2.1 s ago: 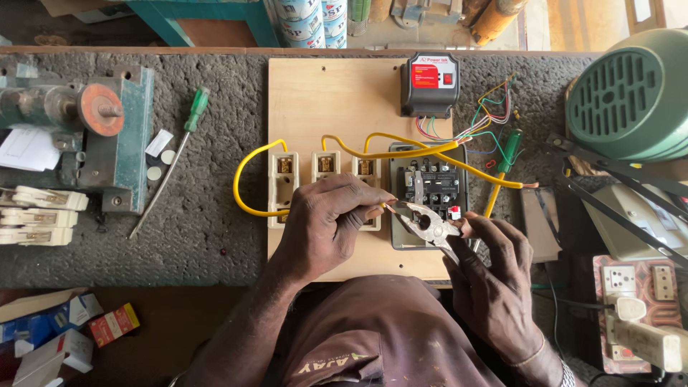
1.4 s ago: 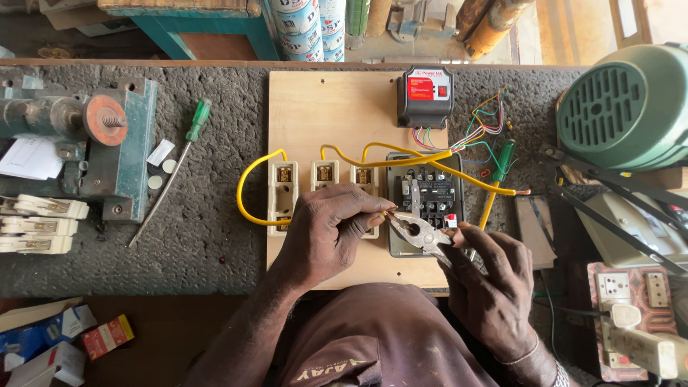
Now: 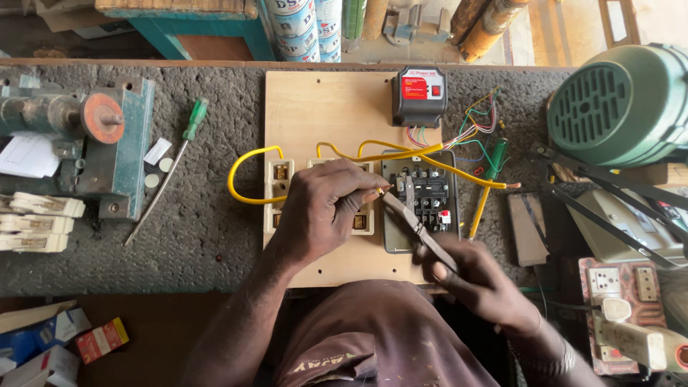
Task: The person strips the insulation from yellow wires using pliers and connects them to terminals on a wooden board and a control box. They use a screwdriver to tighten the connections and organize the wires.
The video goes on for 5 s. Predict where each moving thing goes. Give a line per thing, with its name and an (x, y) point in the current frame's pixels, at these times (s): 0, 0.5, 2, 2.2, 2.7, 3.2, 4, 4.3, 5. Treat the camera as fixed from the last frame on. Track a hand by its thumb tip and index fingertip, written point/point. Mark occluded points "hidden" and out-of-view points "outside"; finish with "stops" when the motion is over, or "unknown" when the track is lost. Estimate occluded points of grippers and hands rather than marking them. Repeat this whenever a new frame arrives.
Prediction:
metal combination pliers: (423, 233) (428, 214) (417, 226) (413, 231) (421, 205) (411, 231) (414, 242) (425, 252) (416, 243)
yellow insulated wire: (231, 190) (230, 191) (224, 183) (216, 182) (219, 189) (214, 173) (224, 138) (216, 133) (223, 133)
left hand: (369, 190)/(380, 183) (371, 184)/(375, 175) (370, 181)/(376, 177) (360, 180)/(374, 174) (362, 175)/(373, 165) (350, 186)/(374, 176) (347, 213)/(352, 210) (336, 210)/(340, 208) (351, 214)/(351, 211)
right hand: (424, 269)/(412, 261) (430, 245)/(437, 217) (428, 271)/(419, 251) (435, 285)/(413, 261) (431, 239)/(434, 206) (429, 288)/(406, 276) (436, 277)/(436, 273) (439, 302)/(421, 266) (430, 277)/(429, 254)

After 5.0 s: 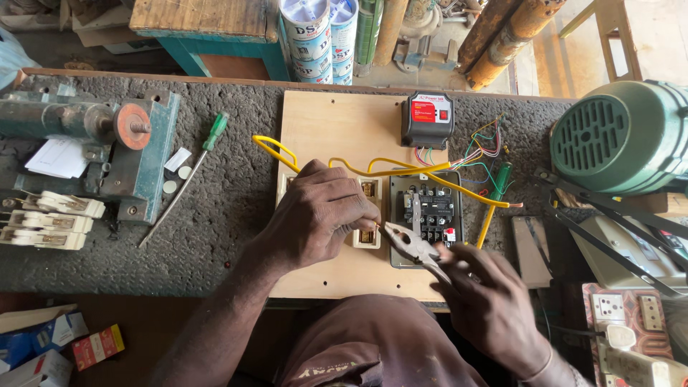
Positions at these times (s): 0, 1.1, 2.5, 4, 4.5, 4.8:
metal combination pliers: (426, 256) (424, 270) (461, 228) (450, 238) (511, 246) (581, 241)
yellow insulated wire: (256, 139) (267, 134) (255, 132) (250, 169) (284, 143) (356, 33)
left hand: (366, 222)/(367, 219) (372, 222)/(374, 225) (363, 211)/(359, 209) (347, 202)/(341, 180) (404, 175)/(388, 124) (373, 98)/(381, 90)
right hand: (438, 290)/(439, 267) (441, 309)/(428, 300) (441, 286)/(445, 244) (469, 310)/(449, 304) (495, 308)/(481, 301) (522, 300)/(508, 297)

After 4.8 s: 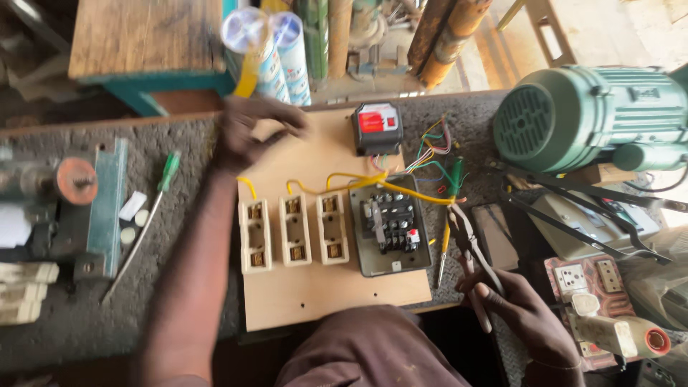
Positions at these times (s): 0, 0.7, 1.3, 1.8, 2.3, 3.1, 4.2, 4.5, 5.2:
metal combination pliers: (470, 245) (454, 244) (432, 211) stops
yellow insulated wire: (247, 84) (188, 130) (131, 173) stops
yellow insulated wire: (339, 188) (339, 188) (357, 237) (292, 245) (285, 251) (278, 250) (281, 252) (283, 246) (298, 224)
left hand: (291, 133)/(297, 124) (262, 85)/(265, 80) (352, 247)/(381, 236) (356, 288)/(350, 279) (354, 279)/(346, 277) (350, 270)/(351, 261) (351, 267)/(352, 256) (356, 268)/(358, 258) (363, 269)/(360, 271)
right hand: (475, 287)/(465, 287) (439, 262)/(449, 264) (451, 255)/(451, 246) (376, 281)/(369, 280) (367, 275)/(365, 270) (373, 265)/(373, 270) (375, 258)/(374, 265) (375, 267)/(381, 273) (377, 264)/(374, 266)

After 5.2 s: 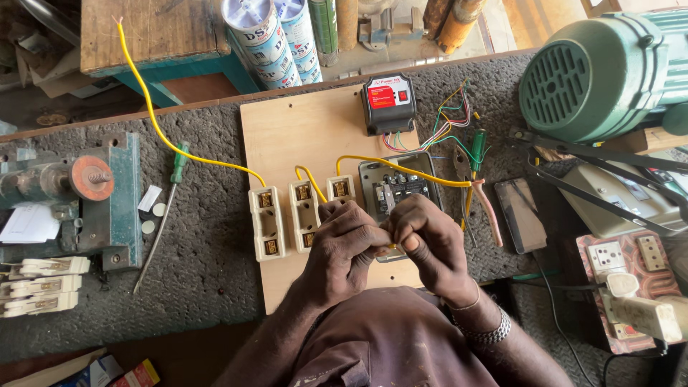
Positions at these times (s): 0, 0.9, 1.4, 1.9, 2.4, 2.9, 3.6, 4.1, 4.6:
metal combination pliers: (468, 181) (432, 205) (525, 202) (421, 236) (393, 229) (394, 237) (402, 224) (404, 223) (401, 237)
yellow insulated wire: (320, 193) (284, 189) (276, 178) (268, 168) (254, 196) (267, 176) stops
left hand: (388, 243)/(385, 244) (377, 241)/(383, 234) (379, 193)/(381, 185) (366, 207)/(369, 196) (339, 227)/(338, 220) (337, 212)/(354, 206) (348, 213)/(353, 204) stops
right hand: (403, 238)/(400, 240) (434, 201)/(439, 199) (491, 251)/(496, 222) (442, 257)/(425, 238) (419, 247)/(402, 227) (422, 283)/(405, 266) (422, 250)/(411, 232) (422, 251)/(414, 236) (418, 278)/(410, 268)

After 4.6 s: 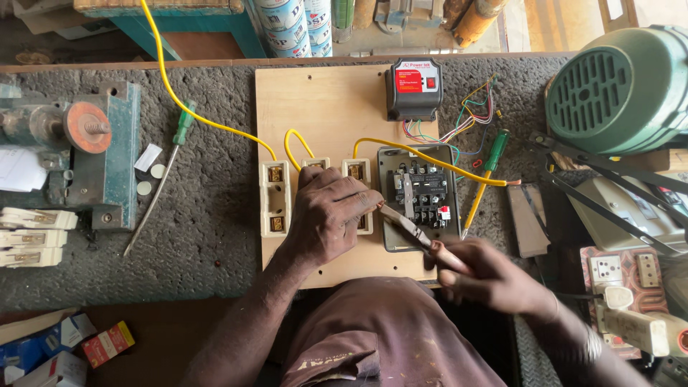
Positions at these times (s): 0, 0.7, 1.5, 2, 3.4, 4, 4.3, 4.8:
metal combination pliers: (419, 235) (424, 218) (439, 225) (425, 218) (420, 217) (414, 225) (428, 211) (422, 213)
yellow insulated wire: (289, 155) (286, 155) (294, 148) (289, 149) (283, 147) stops
left hand: (365, 204)/(376, 197) (364, 202)/(373, 194) (361, 195)/(379, 189) (360, 196)/(374, 190) (359, 193)/(371, 187) (354, 191)/(368, 184) (357, 191)/(369, 183) (363, 191)/(369, 185)
right hand: (434, 280)/(423, 268) (440, 248)/(443, 218) (447, 266)/(453, 232) (440, 250)/(438, 236) (427, 243)/(432, 226) (437, 284)/(423, 254) (442, 250)/(447, 216) (433, 246)/(441, 219)

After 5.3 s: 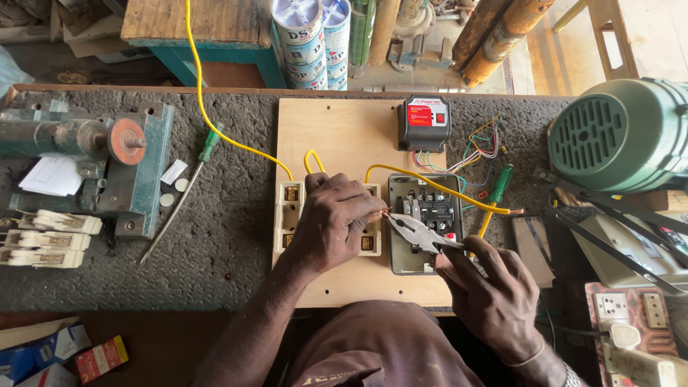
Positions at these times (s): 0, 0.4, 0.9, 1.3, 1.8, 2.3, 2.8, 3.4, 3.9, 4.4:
metal combination pliers: (428, 239) (418, 261) (430, 237) (428, 240) (416, 259) (438, 240) (428, 239) (410, 262) (439, 243) (424, 244)
yellow insulated wire: (306, 162) (309, 163) (308, 161) (307, 162) (308, 161) (311, 161) (309, 162) (304, 165) (309, 156) (320, 153)
left hand: (372, 213)/(382, 207) (364, 214)/(383, 210) (368, 211)/(380, 209) (369, 211)/(381, 208) (358, 213)/(380, 210) (364, 208)/(381, 204) (365, 209)/(379, 204) (354, 209)/(377, 203) (355, 217)/(366, 219) (361, 231)/(366, 233)
right hand: (445, 268)/(449, 249) (446, 310)/(425, 292) (443, 269)/(450, 241) (441, 269)/(439, 252) (433, 306)/(414, 311) (450, 273)/(454, 247) (442, 270)/(440, 253) (422, 314)/(411, 305) (453, 276)/(455, 250) (458, 273)/(445, 249)

